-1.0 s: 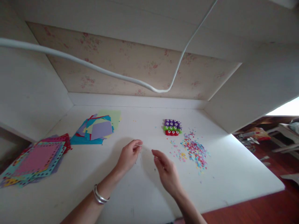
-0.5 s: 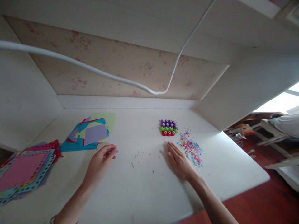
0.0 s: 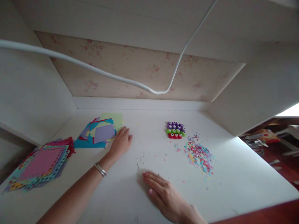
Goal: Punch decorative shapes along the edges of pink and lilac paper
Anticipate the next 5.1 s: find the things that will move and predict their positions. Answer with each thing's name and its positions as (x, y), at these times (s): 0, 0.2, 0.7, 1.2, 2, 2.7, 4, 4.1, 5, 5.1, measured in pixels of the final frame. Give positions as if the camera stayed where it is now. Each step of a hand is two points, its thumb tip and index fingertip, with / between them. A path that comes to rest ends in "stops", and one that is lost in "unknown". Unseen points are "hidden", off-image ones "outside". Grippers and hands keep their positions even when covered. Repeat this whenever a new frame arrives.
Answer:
left hand: (130, 135)/(130, 130) (130, 129)/(128, 126) (139, 127)/(138, 123) (168, 146)/(166, 140) (139, 129)/(136, 124) (174, 150)/(172, 143) (161, 138)/(160, 132) (162, 136)/(162, 131) (168, 143)/(171, 139) (169, 144)/(172, 139)
right hand: (153, 189)/(144, 177) (178, 161)/(172, 154) (166, 158)/(159, 153) (175, 157)/(168, 153) (184, 163)/(176, 162) (184, 167)/(177, 164) (182, 155)/(181, 147) (181, 158)/(178, 149) (181, 155)/(177, 150) (180, 156)/(175, 154)

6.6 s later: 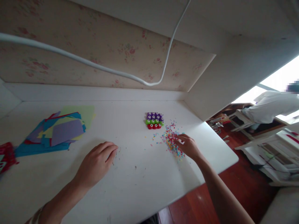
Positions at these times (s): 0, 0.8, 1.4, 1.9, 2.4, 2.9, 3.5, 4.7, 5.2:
tiny pink paper cutout: hidden hidden hidden hidden hidden hidden (173, 136) (123, 158) (125, 158)
left hand: (116, 150)/(120, 149) (112, 154)/(114, 152) (112, 155)/(114, 153) (112, 155)/(114, 153) (112, 155)/(114, 154) (112, 155)/(114, 154) (113, 155)/(115, 154) (124, 157)/(125, 164) (124, 160)/(127, 165)
right hand: (175, 139)/(173, 137) (173, 138)/(171, 139) (174, 138)/(172, 139) (176, 137)/(173, 138) (174, 137)/(172, 138) (174, 137)/(173, 138) (173, 136)/(172, 138) (124, 154)/(126, 161) (127, 154)/(127, 162)

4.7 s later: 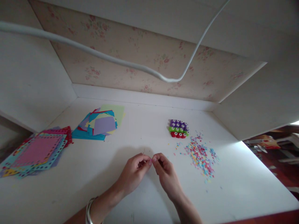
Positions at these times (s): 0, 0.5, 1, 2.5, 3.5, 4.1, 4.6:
set of purple, green and red craft punches: (178, 129) (178, 129) (178, 129) (178, 129) (178, 129) (173, 127) (152, 115)
tiny pink paper cutout: (151, 160) (153, 161) (178, 156) hidden hidden hidden hidden
left hand: (153, 160)/(152, 167) (152, 162)/(154, 168) (150, 160)/(151, 165) (149, 163)/(150, 168) (171, 148)/(164, 133) (175, 134)/(168, 120) (154, 122)/(149, 111)
right hand: (153, 156)/(152, 163) (155, 157)/(153, 165) (180, 155)/(178, 158) (141, 165)/(147, 180) (194, 121)/(189, 122) (181, 118)/(179, 118) (160, 106)/(158, 107)

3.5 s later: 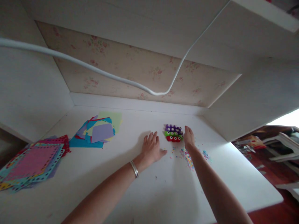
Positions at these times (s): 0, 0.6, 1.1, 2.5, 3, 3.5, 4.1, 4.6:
set of purple, green and red craft punches: (173, 133) (169, 131) (149, 121) (141, 116) stops
lilac paper square: (102, 133) (102, 133) (102, 133) (100, 131) (109, 139) (123, 149) (140, 167) (140, 167)
left hand: (168, 151)/(161, 138) (171, 138)/(164, 125) (151, 127)/(146, 117) (95, 133)/(96, 126) unknown
right hand: (188, 125)/(183, 126) (176, 122)/(174, 123) (156, 112)/(154, 113) (144, 148)/(140, 151) (144, 147)/(140, 151) (150, 142)/(146, 149) (152, 141)/(151, 150) (151, 141)/(150, 150)

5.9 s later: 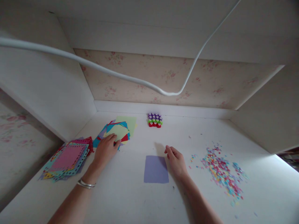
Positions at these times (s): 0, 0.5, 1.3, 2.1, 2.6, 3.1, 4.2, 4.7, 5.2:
left hand: (119, 139)/(117, 135) (112, 137)/(116, 132) unknown

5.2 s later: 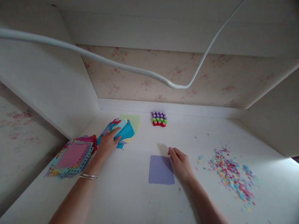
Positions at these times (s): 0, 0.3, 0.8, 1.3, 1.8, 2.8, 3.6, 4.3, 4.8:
stack of plain coloured paper squares: (121, 131) (120, 131) (117, 131) (118, 130) (118, 130) (117, 128) (109, 121) (117, 129) (117, 129)
left hand: (120, 136)/(119, 128) (118, 134)/(119, 128) (121, 136)/(119, 128) (121, 137)/(121, 130) (117, 137)/(121, 130) (112, 133)/(113, 124) (105, 131)/(104, 122) (118, 137)/(119, 133) (155, 170)/(157, 160)
right hand: (169, 148)/(168, 157) (163, 148)/(163, 157) (129, 132)/(124, 130) (127, 130)/(126, 123) (129, 132)/(127, 126) (128, 134)/(127, 127) (130, 129)/(129, 124) (159, 132)/(156, 133) (167, 127)/(163, 124)

